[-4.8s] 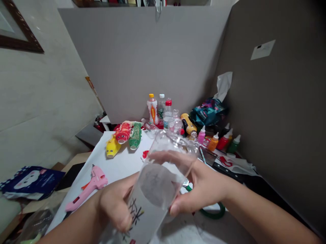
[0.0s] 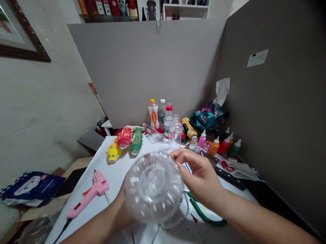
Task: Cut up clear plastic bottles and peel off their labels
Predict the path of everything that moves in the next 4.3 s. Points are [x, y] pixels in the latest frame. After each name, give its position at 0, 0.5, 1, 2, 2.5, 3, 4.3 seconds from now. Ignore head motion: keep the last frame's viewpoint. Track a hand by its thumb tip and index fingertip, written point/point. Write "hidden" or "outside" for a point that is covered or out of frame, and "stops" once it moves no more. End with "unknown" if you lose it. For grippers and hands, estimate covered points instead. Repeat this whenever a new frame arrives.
large clear plastic bottle: hidden hidden [156, 188] [156, 167] [157, 163] [158, 159] [156, 181]
white printed bottle label: [166, 207] [145, 208] [159, 209] [154, 183] [157, 177] [159, 173] [169, 196]
right hand: [172, 164]/[179, 175] [167, 165]/[168, 170] [170, 223]/[155, 149] [172, 166]/[181, 179] [174, 186]/[161, 145] [160, 188]/[166, 148] [172, 224]/[154, 158]

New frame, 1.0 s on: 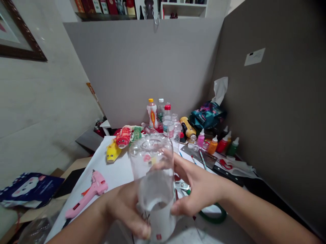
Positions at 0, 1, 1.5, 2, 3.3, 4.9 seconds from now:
large clear plastic bottle: [154, 186] [154, 166] [155, 162] [156, 158] [154, 179] [136, 180]
white printed bottle label: [156, 207] [152, 181] [155, 176] [157, 172] [167, 194] [159, 178]
left hand: [151, 242]/[170, 211] [151, 213]/[168, 170] unknown
right hand: [168, 221]/[153, 148] [169, 165]/[179, 177] [171, 184]/[158, 144] [158, 186]/[164, 147] [170, 222]/[152, 157] [175, 150]/[177, 157]

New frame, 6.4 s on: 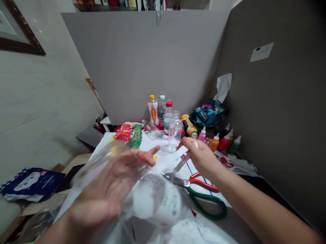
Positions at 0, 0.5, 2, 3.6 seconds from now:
large clear plastic bottle: [130, 186] [134, 179] [132, 175] [141, 181]
white printed bottle label: [157, 200] [156, 195] [151, 194] [156, 205]
right hand: [179, 142]/[178, 159] [166, 220]/[149, 165] [160, 207]/[151, 153] [156, 231]/[144, 166]

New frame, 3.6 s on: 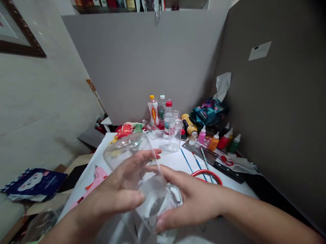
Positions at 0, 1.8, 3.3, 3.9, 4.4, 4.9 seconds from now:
large clear plastic bottle: [142, 178] [124, 168] [136, 156] [121, 174] [135, 162] [114, 166]
white printed bottle label: [157, 200] [150, 193] [153, 170] [150, 192] [155, 171] [150, 186]
left hand: [148, 187]/[153, 155] [141, 208]/[152, 149] [158, 169]/[156, 147] [123, 206]/[151, 159] [158, 175]/[155, 151] [110, 199]/[144, 157]
right hand: [157, 225]/[144, 163] [151, 216]/[150, 176] [154, 181]/[162, 170] [165, 166]/[166, 167] [153, 186]/[162, 161] [167, 156]/[177, 155]

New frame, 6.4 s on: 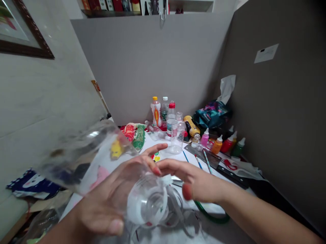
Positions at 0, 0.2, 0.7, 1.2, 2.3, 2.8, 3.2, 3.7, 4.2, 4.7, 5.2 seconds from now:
large clear plastic bottle: [140, 149] [145, 146] [123, 167] [117, 171] [107, 172] [131, 162] [133, 154] [125, 158] [107, 175] [135, 157] [131, 156]
white printed bottle label: [157, 179] [159, 178] [146, 199] [152, 201] [159, 194] [158, 197] [165, 198] [169, 205] [161, 209] [166, 211] [164, 215]
right hand: [173, 204]/[153, 176] [154, 200]/[161, 164] [168, 177]/[174, 190] [166, 212]/[148, 175] [173, 157]/[180, 169] [165, 206]/[154, 169] [159, 196]/[167, 165] [173, 157]/[181, 161] [177, 167]/[170, 147] [158, 197]/[165, 158] [161, 184]/[163, 168]

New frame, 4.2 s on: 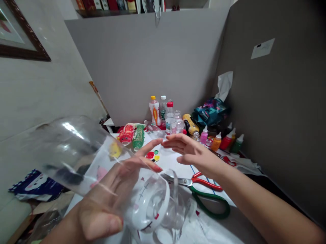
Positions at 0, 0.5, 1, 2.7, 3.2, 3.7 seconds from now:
large clear plastic bottle: [102, 175] [132, 156] [128, 156] hidden hidden [89, 143]
white printed bottle label: [158, 207] [164, 209] [162, 213] [159, 232] [171, 219] [169, 220]
left hand: [132, 230]/[157, 173] [153, 169]/[155, 149] [151, 183]/[150, 151] unknown
right hand: [175, 166]/[168, 145] [157, 196]/[163, 157] [158, 183]/[161, 167] outside/[201, 237] [161, 179]/[164, 179] [158, 196]/[150, 187]

